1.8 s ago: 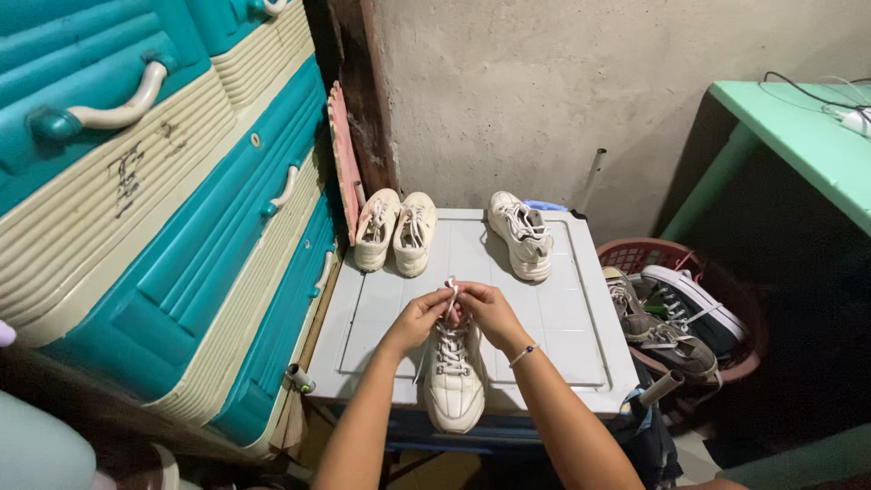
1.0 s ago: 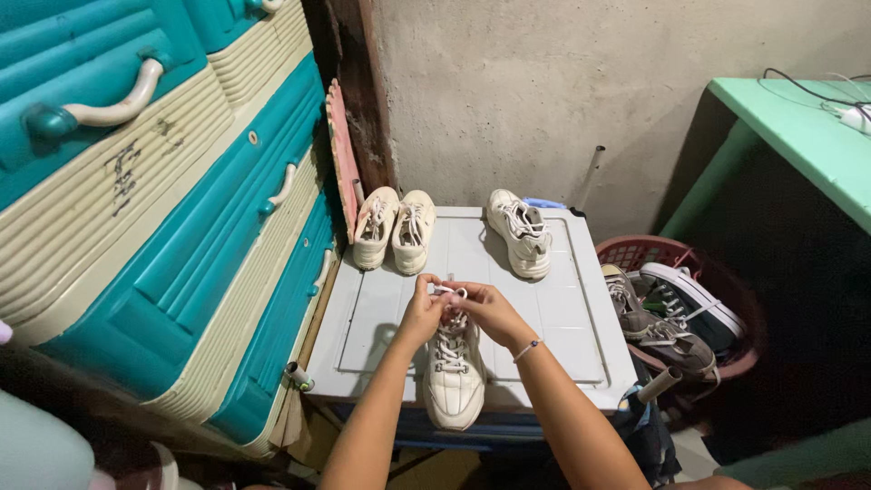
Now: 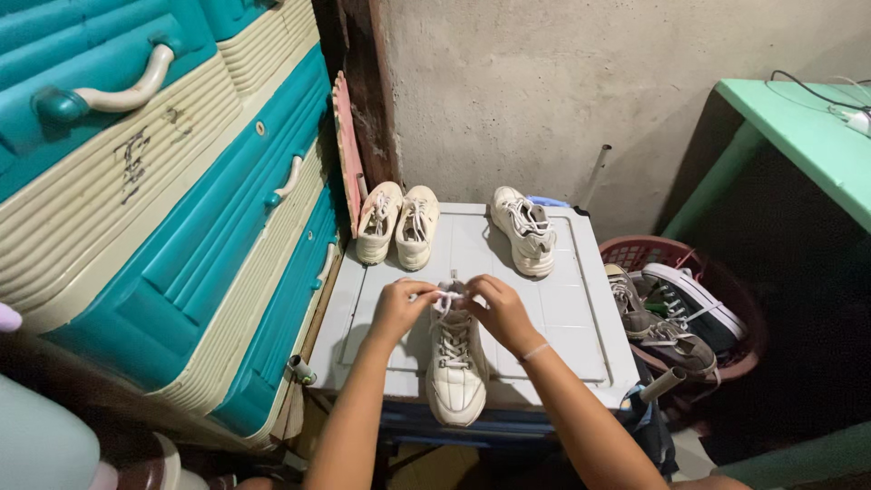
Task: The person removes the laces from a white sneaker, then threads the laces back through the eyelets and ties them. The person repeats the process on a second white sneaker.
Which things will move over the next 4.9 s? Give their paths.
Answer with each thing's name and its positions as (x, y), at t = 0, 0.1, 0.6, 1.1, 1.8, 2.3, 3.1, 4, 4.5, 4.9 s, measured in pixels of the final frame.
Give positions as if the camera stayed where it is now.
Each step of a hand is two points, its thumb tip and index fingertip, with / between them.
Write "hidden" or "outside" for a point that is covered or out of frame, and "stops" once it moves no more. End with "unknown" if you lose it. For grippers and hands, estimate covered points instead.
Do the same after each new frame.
white chunky sneaker with laces: (456, 357) (455, 357) (455, 353) (454, 353) (450, 344) (454, 346) (452, 351) (450, 336) (459, 210) (463, 215)
left hand: (436, 296)/(434, 291) (426, 304)/(422, 298) (405, 306)/(409, 311) (393, 315)/(395, 321) (447, 280)/(448, 273) (451, 278)/(452, 274) (426, 353)/(427, 344) (414, 367)/(405, 333) (405, 360)/(406, 347) (409, 362)/(410, 351)
right hand: (465, 305)/(471, 297) (477, 314)/(489, 305) (499, 315)/(497, 308) (494, 328)/(490, 321) (454, 382)/(457, 372) (460, 396)/(457, 386) (458, 367)/(447, 341) (477, 273)/(457, 270) (482, 229)/(485, 228) (481, 226)/(480, 232)

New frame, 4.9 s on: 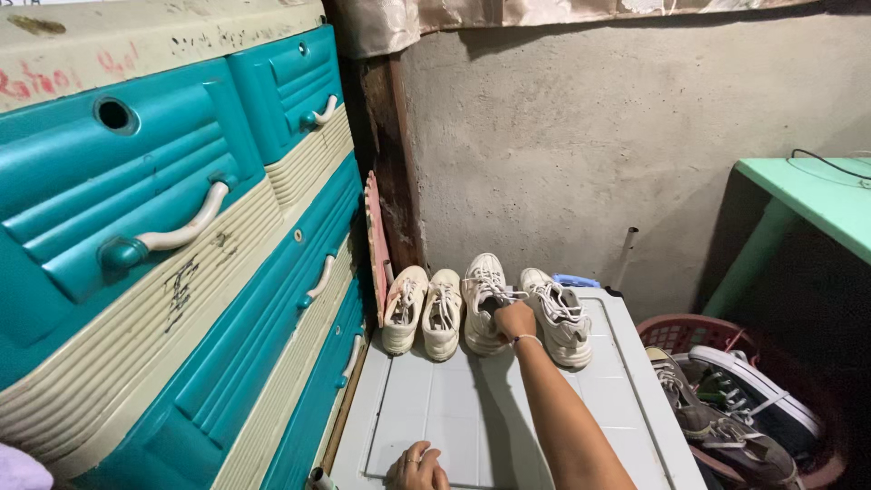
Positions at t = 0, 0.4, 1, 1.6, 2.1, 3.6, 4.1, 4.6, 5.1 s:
white chunky sneaker with laces: (557, 316) (557, 316) (551, 311) (524, 451) (516, 440) (539, 438) (536, 429) (529, 437) (527, 435)
left hand: (434, 466)/(435, 453) (429, 464)/(432, 452) (429, 467)/(431, 458) outside/(426, 433) outside/(525, 483) (507, 429)/(518, 445) (406, 381)/(419, 374) (433, 361)/(458, 376) (502, 398)/(519, 407)
right hand: (504, 312)/(504, 318) (502, 315)/(509, 316) (556, 328)/(557, 324) (580, 441)/(582, 437) (519, 432)/(522, 395) (573, 358)/(560, 363) (679, 307)/(662, 312) (571, 361)/(558, 363) (527, 406)/(511, 403)

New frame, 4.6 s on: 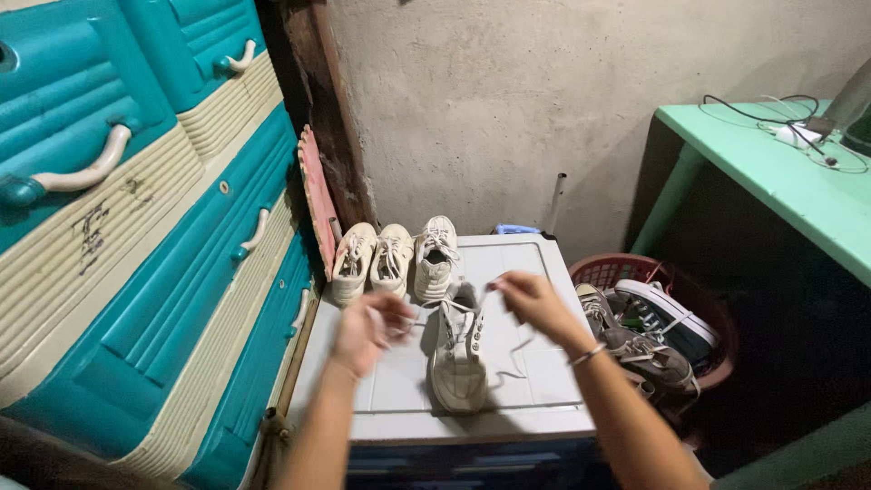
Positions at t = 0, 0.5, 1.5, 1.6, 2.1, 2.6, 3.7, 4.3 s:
white chunky sneaker with laces: (459, 351) (460, 353) (459, 352) (458, 352) (462, 341) (463, 351) (467, 363) (469, 376)
left hand: (374, 296)/(398, 308) (441, 325)/(457, 333) (451, 325)/(462, 321) (445, 318)/(458, 318) (475, 332)/(465, 321) (478, 376)/(454, 343) (461, 348)/(441, 358) (467, 332)/(442, 293)
right hand: (501, 287)/(491, 292) (463, 331)/(450, 331) (494, 340)/(492, 339) (493, 339)/(490, 338) (478, 351)/(485, 330) (477, 378)/(486, 343) (488, 340)/(482, 306) (471, 336)/(478, 290)

